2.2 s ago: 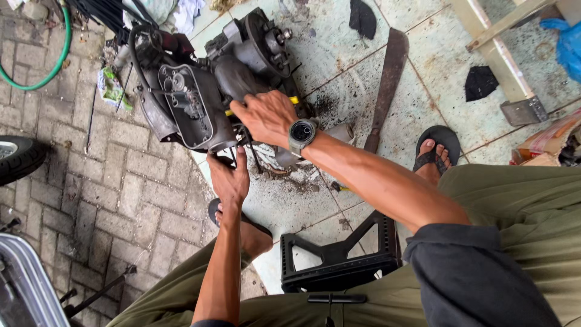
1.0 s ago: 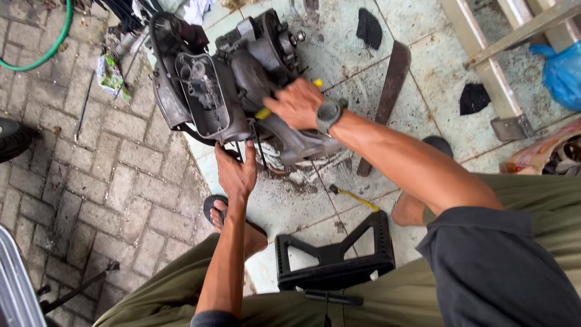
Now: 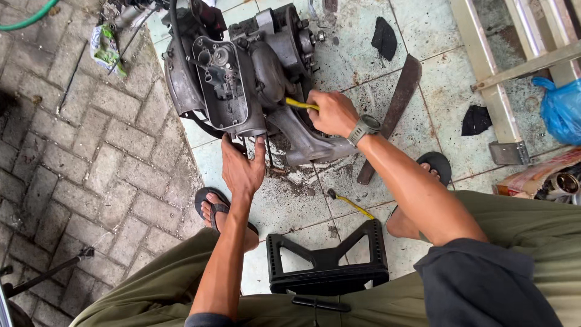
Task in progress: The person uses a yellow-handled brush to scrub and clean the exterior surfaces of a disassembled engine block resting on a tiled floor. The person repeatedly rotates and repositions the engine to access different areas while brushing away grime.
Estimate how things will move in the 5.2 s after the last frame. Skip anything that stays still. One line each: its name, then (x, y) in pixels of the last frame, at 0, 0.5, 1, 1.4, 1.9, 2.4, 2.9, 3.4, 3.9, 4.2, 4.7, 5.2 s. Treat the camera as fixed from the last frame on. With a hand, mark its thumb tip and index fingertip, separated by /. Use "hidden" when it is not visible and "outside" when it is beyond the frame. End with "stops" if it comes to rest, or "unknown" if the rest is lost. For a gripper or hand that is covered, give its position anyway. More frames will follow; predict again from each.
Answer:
yellow-handled brush: (307, 106) (295, 111) (298, 106) (287, 120) (293, 113) (335, 105) (333, 102) (334, 95) (353, 90) (351, 90) (346, 88) (354, 93)
left hand: (260, 139)/(226, 134) (259, 139)/(227, 135) (260, 139)/(227, 134) (261, 140)/(228, 135) (261, 140)/(227, 135) (259, 139)/(227, 136) (259, 138)/(228, 135) (259, 138)/(228, 134) (259, 142)/(231, 136) (259, 141)/(231, 134) (255, 158)/(231, 155) (257, 146)/(246, 147)
right hand: (312, 113)/(310, 110) (302, 119)/(302, 115) (307, 112)/(306, 113) (297, 125)/(289, 121) (301, 116)/(297, 116) (341, 113)/(342, 108) (339, 107)/(339, 104) (338, 103)/(339, 96) (355, 96)/(361, 92) (353, 98)/(356, 94) (349, 93)/(350, 89) (357, 98)/(362, 97)

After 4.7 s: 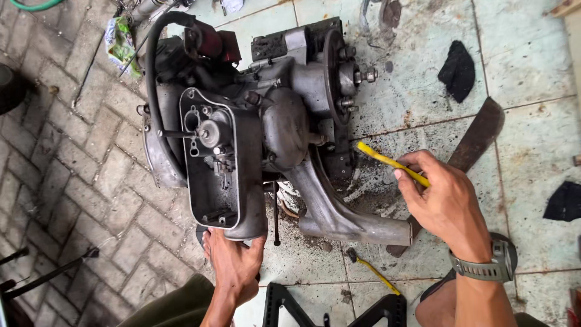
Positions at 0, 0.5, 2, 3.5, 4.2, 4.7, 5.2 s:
grey metal engine block: (261, 132) (259, 135) (262, 130) (259, 125) (268, 106) stops
yellow-handled brush: (396, 164) (406, 170) (345, 155) (346, 175) (329, 168) (334, 155) (332, 167)
left hand: (260, 230)/(234, 214) (263, 224)/(251, 215) (260, 217)/(249, 222) (251, 218)/(249, 223) (234, 194)/(230, 188) (233, 196)/(229, 187) (231, 194)/(226, 180)
right hand: (399, 174)/(401, 166) (409, 180)/(416, 176) (361, 166)/(355, 167) (364, 180)/(357, 180) (339, 182)/(332, 178) (352, 173)/(341, 159) (352, 178)/(338, 168)

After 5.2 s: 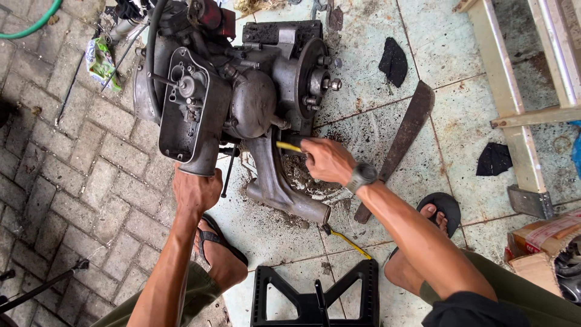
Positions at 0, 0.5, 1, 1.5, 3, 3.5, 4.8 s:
yellow-handled brush: (296, 149) (314, 142) (289, 83) (285, 98) (298, 114) (311, 129) (290, 157)
left hand: (209, 178)/(205, 168) (213, 173)/(207, 164) (220, 169)/(200, 153) (221, 169)/(200, 151) (218, 167)/(200, 148) (212, 166)/(208, 162) (210, 168)/(210, 173)
right hand: (314, 157)/(302, 150) (329, 154)/(322, 148) (300, 105)/(295, 99) (293, 126)/(289, 112) (310, 134)/(309, 130) (323, 144)/(323, 142) (296, 172)/(297, 171)

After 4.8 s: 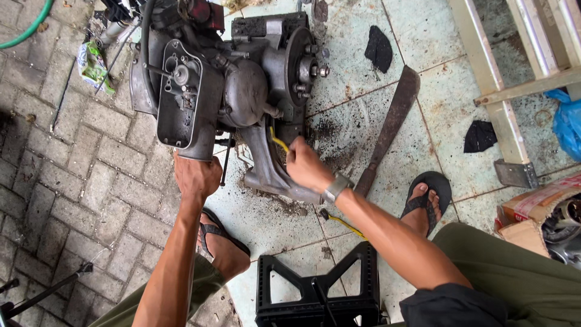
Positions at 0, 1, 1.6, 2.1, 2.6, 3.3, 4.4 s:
yellow-handled brush: (282, 145) (292, 135) (290, 116) (288, 114) (290, 113) (292, 126) (259, 128)
left hand: (204, 160)/(205, 165) (215, 164)/(193, 147) (216, 161)/(194, 140) (213, 158)/(192, 141) (215, 159)/(195, 141) (216, 163)/(195, 145) (214, 156)/(209, 142)
right hand: (289, 160)/(290, 159) (309, 142)/(304, 138) (316, 115)/(304, 114) (311, 110)/(302, 110) (313, 108)/(304, 109) (294, 143)/(296, 134) (253, 142)/(250, 141)

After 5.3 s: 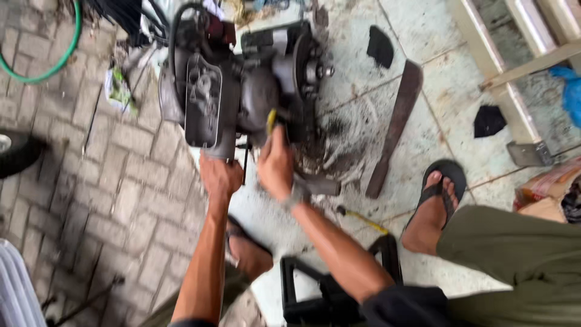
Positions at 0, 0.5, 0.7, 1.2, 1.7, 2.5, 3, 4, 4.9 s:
grey metal engine block: (243, 94) (238, 105) (237, 106) (241, 110) stops
yellow-handled brush: (271, 125) (275, 127) (274, 127) (269, 111) (249, 111) (244, 110) (251, 102) (246, 119) (272, 73)
left hand: (228, 163)/(223, 147) (225, 174)/(221, 157) (227, 173)/(221, 157) (232, 169)/(214, 162) (229, 163)/(211, 161) (235, 164)/(214, 157) (221, 164)/(206, 152) (243, 158)/(218, 156) (237, 157)/(215, 158)
right hand: (270, 139)/(268, 129) (272, 143)/(272, 131) (272, 141)/(273, 127) (271, 123)/(270, 119) (247, 123)/(248, 120) (245, 120)/(246, 119) (253, 105)/(254, 106) (248, 131)/(245, 132) (279, 83)/(280, 82)

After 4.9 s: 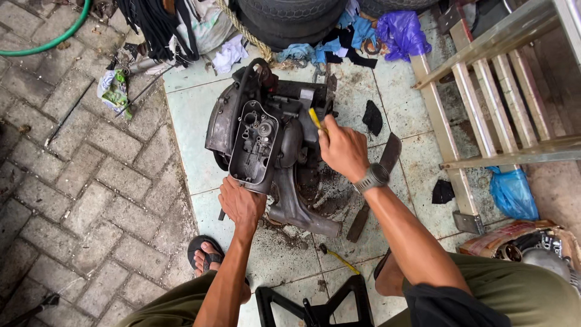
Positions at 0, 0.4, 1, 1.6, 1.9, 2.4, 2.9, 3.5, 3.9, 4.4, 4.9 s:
yellow-handled brush: (319, 124) (319, 130) (331, 118) (328, 120) (323, 120) (324, 117) (317, 116) (327, 115) (324, 115) (324, 121) (305, 152)
left hand: (258, 183)/(235, 179) (258, 185)/(236, 181) (250, 189)/(233, 177) (256, 197)/(233, 182) (257, 193)/(231, 180) (256, 188)/(233, 180) (260, 187)/(234, 179) (247, 192)/(228, 188) (248, 192)/(229, 188) (256, 190)/(233, 183) (254, 182)/(236, 180)
right hand: (323, 133)/(323, 132) (316, 131)/(305, 132) (318, 121)/(317, 124) (317, 123)/(313, 121) (312, 126)/(310, 122) (315, 124)/(309, 121) (309, 119)/(304, 115) (318, 122)/(308, 114) (315, 121)/(305, 115) (314, 124)/(307, 119) (303, 159)/(304, 162)

